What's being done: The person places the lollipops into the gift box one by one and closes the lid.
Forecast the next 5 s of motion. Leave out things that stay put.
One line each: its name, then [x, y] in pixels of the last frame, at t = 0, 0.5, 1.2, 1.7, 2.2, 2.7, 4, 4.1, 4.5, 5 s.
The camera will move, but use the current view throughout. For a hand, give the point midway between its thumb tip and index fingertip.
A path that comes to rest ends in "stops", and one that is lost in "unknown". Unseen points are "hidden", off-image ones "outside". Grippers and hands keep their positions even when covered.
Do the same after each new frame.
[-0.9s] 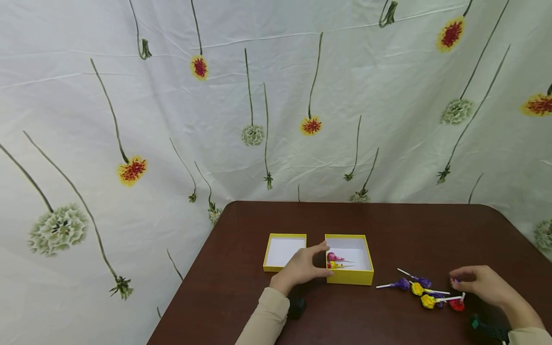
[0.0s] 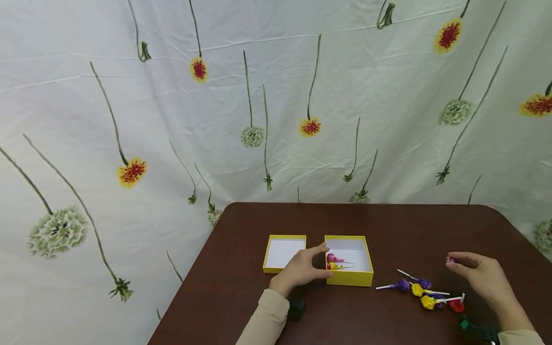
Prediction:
purple lollipop: [451, 263] [432, 259] [408, 255] [391, 252] [375, 245] [355, 241] [333, 246] stops
right hand: [434, 256] [414, 253] [391, 249] [375, 246] [360, 240] [342, 238] [322, 244] stops

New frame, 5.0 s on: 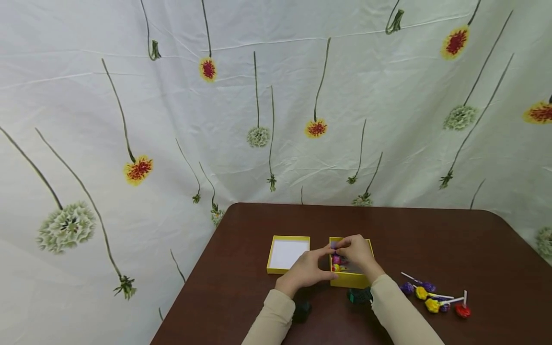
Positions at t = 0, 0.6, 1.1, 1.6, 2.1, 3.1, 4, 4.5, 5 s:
right hand: [326, 249] [327, 245] [352, 242] [394, 256] [406, 274] [410, 284] [414, 279] unknown

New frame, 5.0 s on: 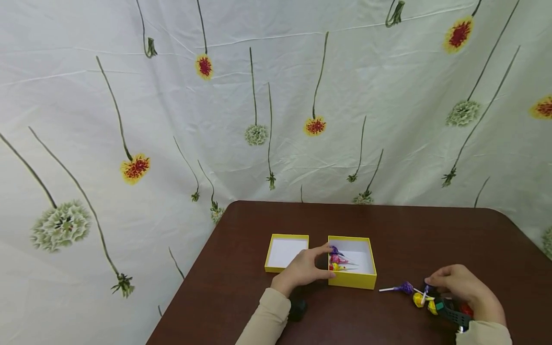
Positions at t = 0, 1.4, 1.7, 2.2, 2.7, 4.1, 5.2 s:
purple lollipop: hidden [394, 246] [382, 245] [365, 248] [355, 248] [337, 262] [339, 267]

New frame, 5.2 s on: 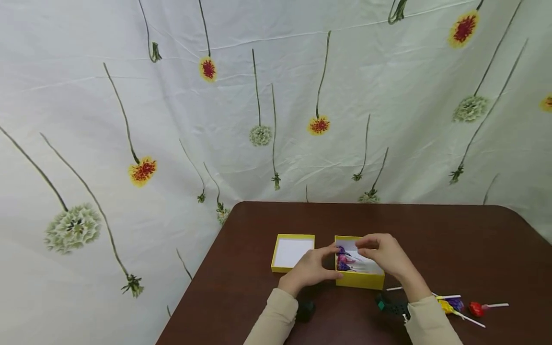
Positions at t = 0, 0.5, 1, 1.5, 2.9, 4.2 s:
purple lollipop: [397, 288] [397, 288] [397, 288] [412, 288] [410, 271] [408, 240]
right hand: [345, 250] [377, 255] [396, 275] [401, 284] [401, 271] [398, 237]

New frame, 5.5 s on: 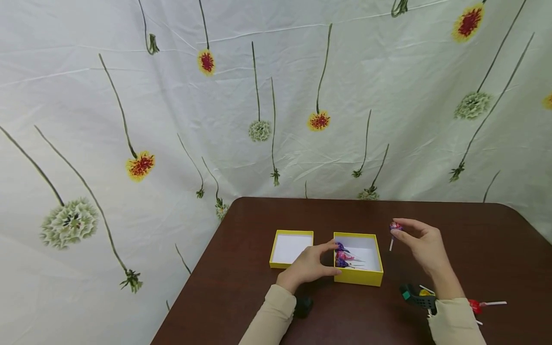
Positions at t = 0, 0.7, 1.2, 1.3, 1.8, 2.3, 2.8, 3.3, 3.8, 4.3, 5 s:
purple lollipop: [395, 229] [380, 229] [367, 233] [364, 233] [351, 243] [345, 248] [344, 249] [343, 251] [342, 252] stops
right hand: [382, 223] [366, 225] [353, 229] [350, 231] [337, 241] [333, 246] [332, 248] [330, 250] [329, 253] [330, 253] [340, 241]

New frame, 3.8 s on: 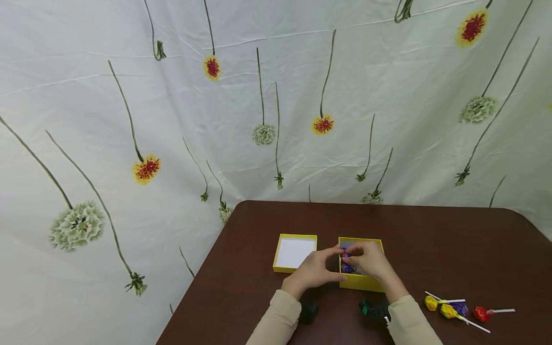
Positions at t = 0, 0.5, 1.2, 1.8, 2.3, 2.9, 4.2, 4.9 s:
yellow lollipop: [434, 303] [434, 303] [434, 303] [434, 303] [434, 306] [428, 298] [400, 256] [364, 246]
right hand: [334, 257] [334, 257] [345, 245] [386, 268] [412, 298] [413, 296] [385, 252] [350, 242]

